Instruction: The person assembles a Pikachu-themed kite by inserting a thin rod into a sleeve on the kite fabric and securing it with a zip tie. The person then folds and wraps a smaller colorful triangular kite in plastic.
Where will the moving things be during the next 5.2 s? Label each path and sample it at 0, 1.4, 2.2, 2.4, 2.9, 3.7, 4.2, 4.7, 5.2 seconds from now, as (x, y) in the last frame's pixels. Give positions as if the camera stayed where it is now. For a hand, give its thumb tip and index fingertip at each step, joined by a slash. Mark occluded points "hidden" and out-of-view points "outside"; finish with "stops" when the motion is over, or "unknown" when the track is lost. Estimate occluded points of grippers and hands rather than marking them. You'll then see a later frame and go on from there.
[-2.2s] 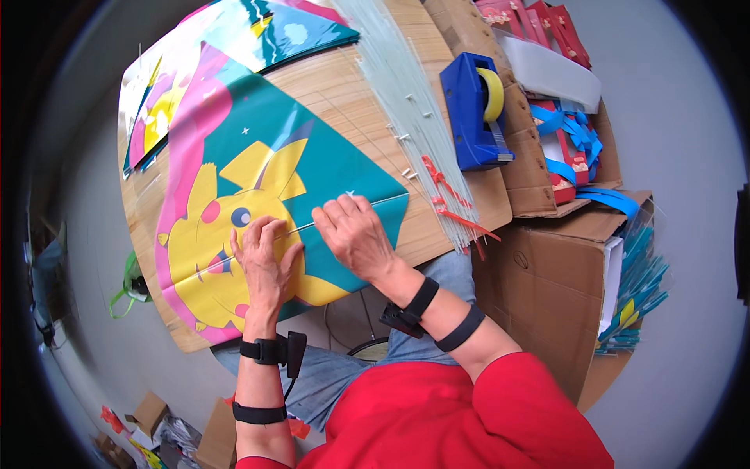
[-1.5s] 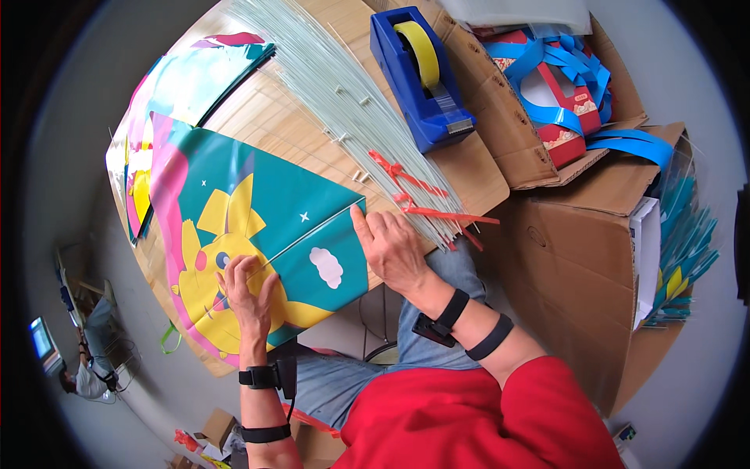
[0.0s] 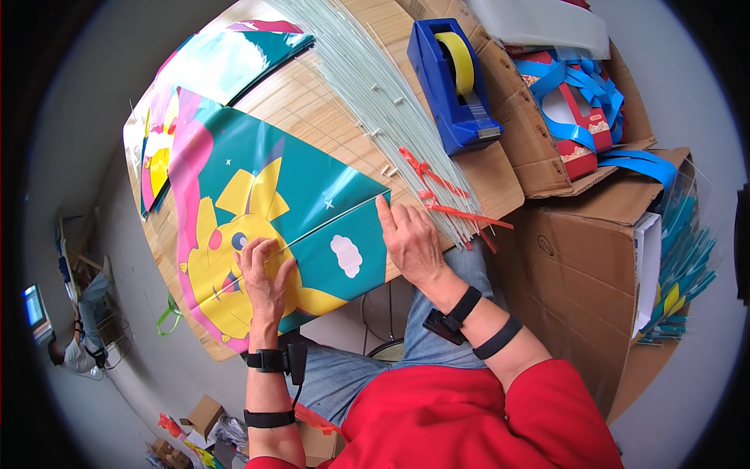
thin white kite spine rod: (293, 243) (281, 252) (273, 256) (274, 255) (273, 256) (278, 252) stops
left hand: (288, 262)/(274, 246) (267, 291)/(246, 282) (262, 300)/(231, 286) (262, 300)/(232, 286) (261, 300)/(230, 287) (251, 305)/(225, 290) stops
right hand: (392, 224)/(385, 195) (406, 212)/(396, 187) (407, 209)/(395, 186) (409, 209)/(397, 186) (407, 210)/(395, 186) (398, 216)/(387, 191) stops

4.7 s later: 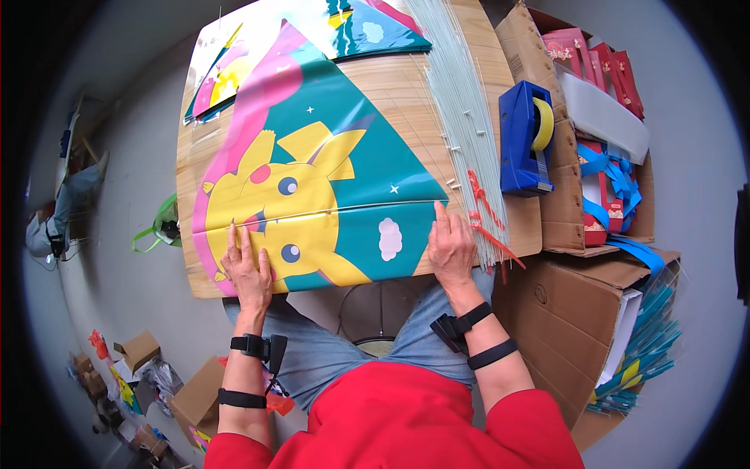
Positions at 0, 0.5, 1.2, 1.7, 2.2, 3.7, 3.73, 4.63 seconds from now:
left hand: (260, 253)/(245, 228) (263, 252)/(244, 225) (332, 245)/(329, 225) (332, 247)/(328, 226) (332, 246)/(327, 225) (328, 247)/(320, 217) (328, 247)/(320, 217) unknown
right hand: (437, 225)/(439, 201) (438, 224)/(442, 197) (351, 210)/(352, 210) (349, 214)/(352, 213) stops

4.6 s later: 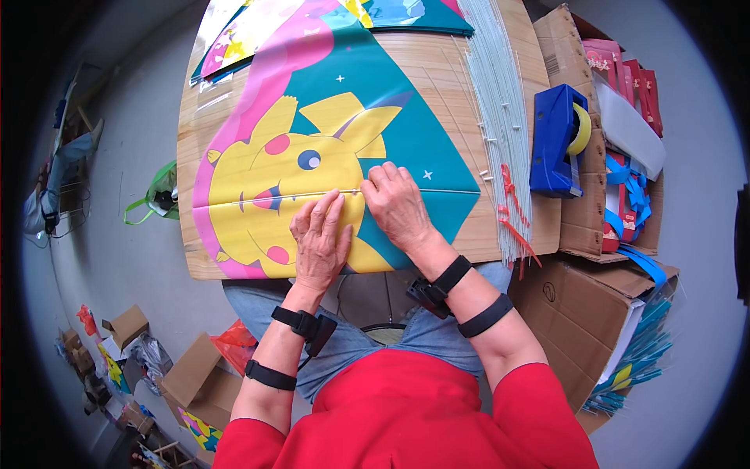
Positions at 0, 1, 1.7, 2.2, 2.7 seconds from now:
thin translucent rod: hidden hidden (506, 228) (527, 205) (502, 163)
right hand: (370, 195)/(373, 194) (382, 211)/(391, 205) (498, 268)/(504, 256) (539, 233)/(536, 226) (508, 188)/(508, 189)

